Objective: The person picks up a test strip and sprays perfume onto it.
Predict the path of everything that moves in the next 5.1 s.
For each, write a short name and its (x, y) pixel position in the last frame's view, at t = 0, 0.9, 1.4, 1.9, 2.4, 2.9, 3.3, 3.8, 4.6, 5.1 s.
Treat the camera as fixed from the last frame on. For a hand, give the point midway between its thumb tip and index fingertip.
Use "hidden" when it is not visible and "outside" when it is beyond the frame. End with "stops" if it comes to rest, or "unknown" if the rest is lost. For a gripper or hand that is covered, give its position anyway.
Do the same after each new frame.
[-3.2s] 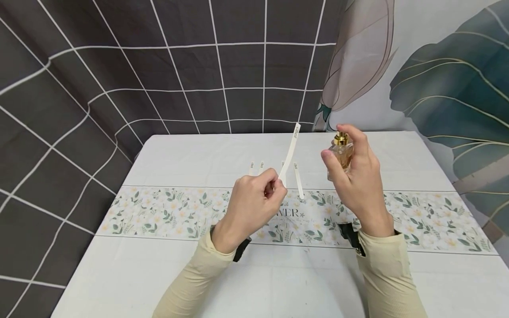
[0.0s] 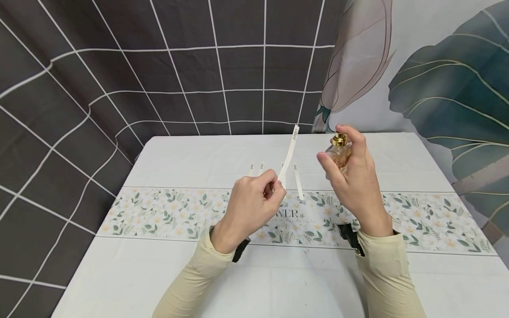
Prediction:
glass perfume bottle with gold sprayer: (339, 153) (339, 154) (338, 155) (338, 155) (344, 152) (341, 154) (337, 158) (331, 165) (327, 175) (327, 174)
white paper test strip: (289, 155) (290, 156) (292, 157) (292, 157) (283, 142) (274, 145) (273, 160) (274, 175) (274, 178) (275, 173)
left hand: (278, 191) (278, 192) (278, 193) (279, 193) (277, 173) (277, 168) (276, 177) (279, 189) (278, 195) (282, 197)
right hand: (334, 140) (334, 141) (333, 142) (334, 142) (344, 135) (341, 141) (338, 145) (334, 152) (328, 165) (327, 166)

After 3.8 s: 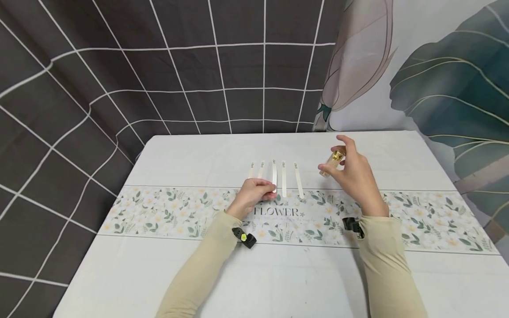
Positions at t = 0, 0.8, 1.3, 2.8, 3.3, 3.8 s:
glass perfume bottle with gold sprayer: (332, 163) (328, 173) stops
left hand: (279, 188) (278, 194) (283, 196) stops
right hand: (334, 150) (329, 163) (327, 164) stops

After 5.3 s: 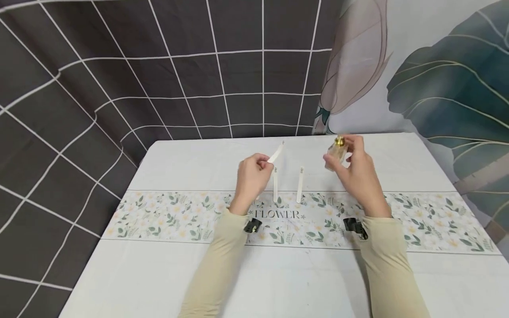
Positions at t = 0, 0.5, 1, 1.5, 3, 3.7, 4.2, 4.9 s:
glass perfume bottle with gold sprayer: (336, 153) (350, 145) (349, 150) (349, 150) (357, 146) stops
white paper test strip: (275, 154) (282, 129) (296, 142) (298, 144) (296, 144) (298, 146) (301, 147) (303, 147)
left hand: (274, 164) (266, 161) (278, 173) (281, 177) stops
right hand: (340, 146) (350, 131) (346, 134) (346, 133) (353, 131) stops

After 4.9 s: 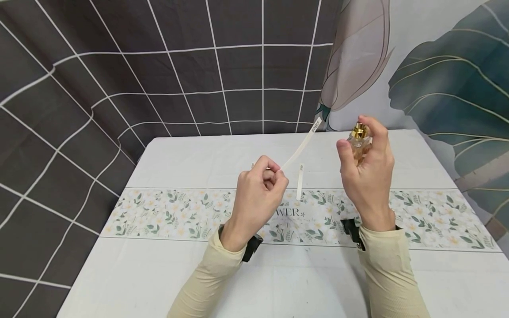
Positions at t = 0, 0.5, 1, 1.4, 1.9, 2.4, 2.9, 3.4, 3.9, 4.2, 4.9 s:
glass perfume bottle with gold sprayer: (359, 143) (359, 143) (360, 144) (360, 144) (361, 144) (358, 145) (360, 144) (353, 146) (341, 149) stops
white paper test strip: (303, 144) (302, 143) (302, 144) (303, 144) (305, 144) (304, 145) (290, 128) (288, 119) (292, 132) (294, 157) (293, 179)
right hand: (355, 128) (355, 128) (356, 128) (356, 128) (356, 128) (355, 128) (368, 127) (361, 127) (350, 135) (353, 136) (348, 139)

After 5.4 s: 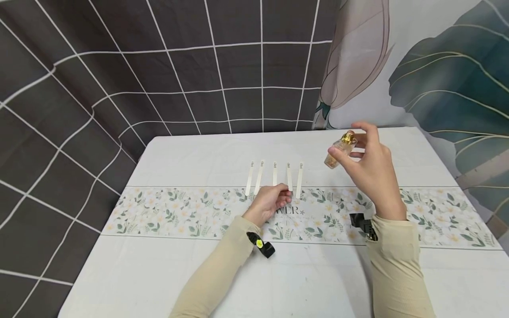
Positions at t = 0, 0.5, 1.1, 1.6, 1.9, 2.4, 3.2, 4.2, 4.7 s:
glass perfume bottle with gold sprayer: (340, 149) (339, 150) (339, 150) (338, 151) (338, 151) (335, 152) (342, 149) (322, 160) (317, 168)
white paper test strip: (299, 180) (299, 180) (299, 180) (299, 180) (299, 180) (305, 170) (303, 156) (270, 166) (278, 173)
left hand: (294, 190) (290, 186) (284, 178) (304, 188) (305, 191) (302, 193) (298, 178) (258, 193) (260, 201)
right hand: (346, 137) (345, 138) (345, 138) (343, 140) (342, 141) (339, 143) (348, 138) (317, 150) (310, 158)

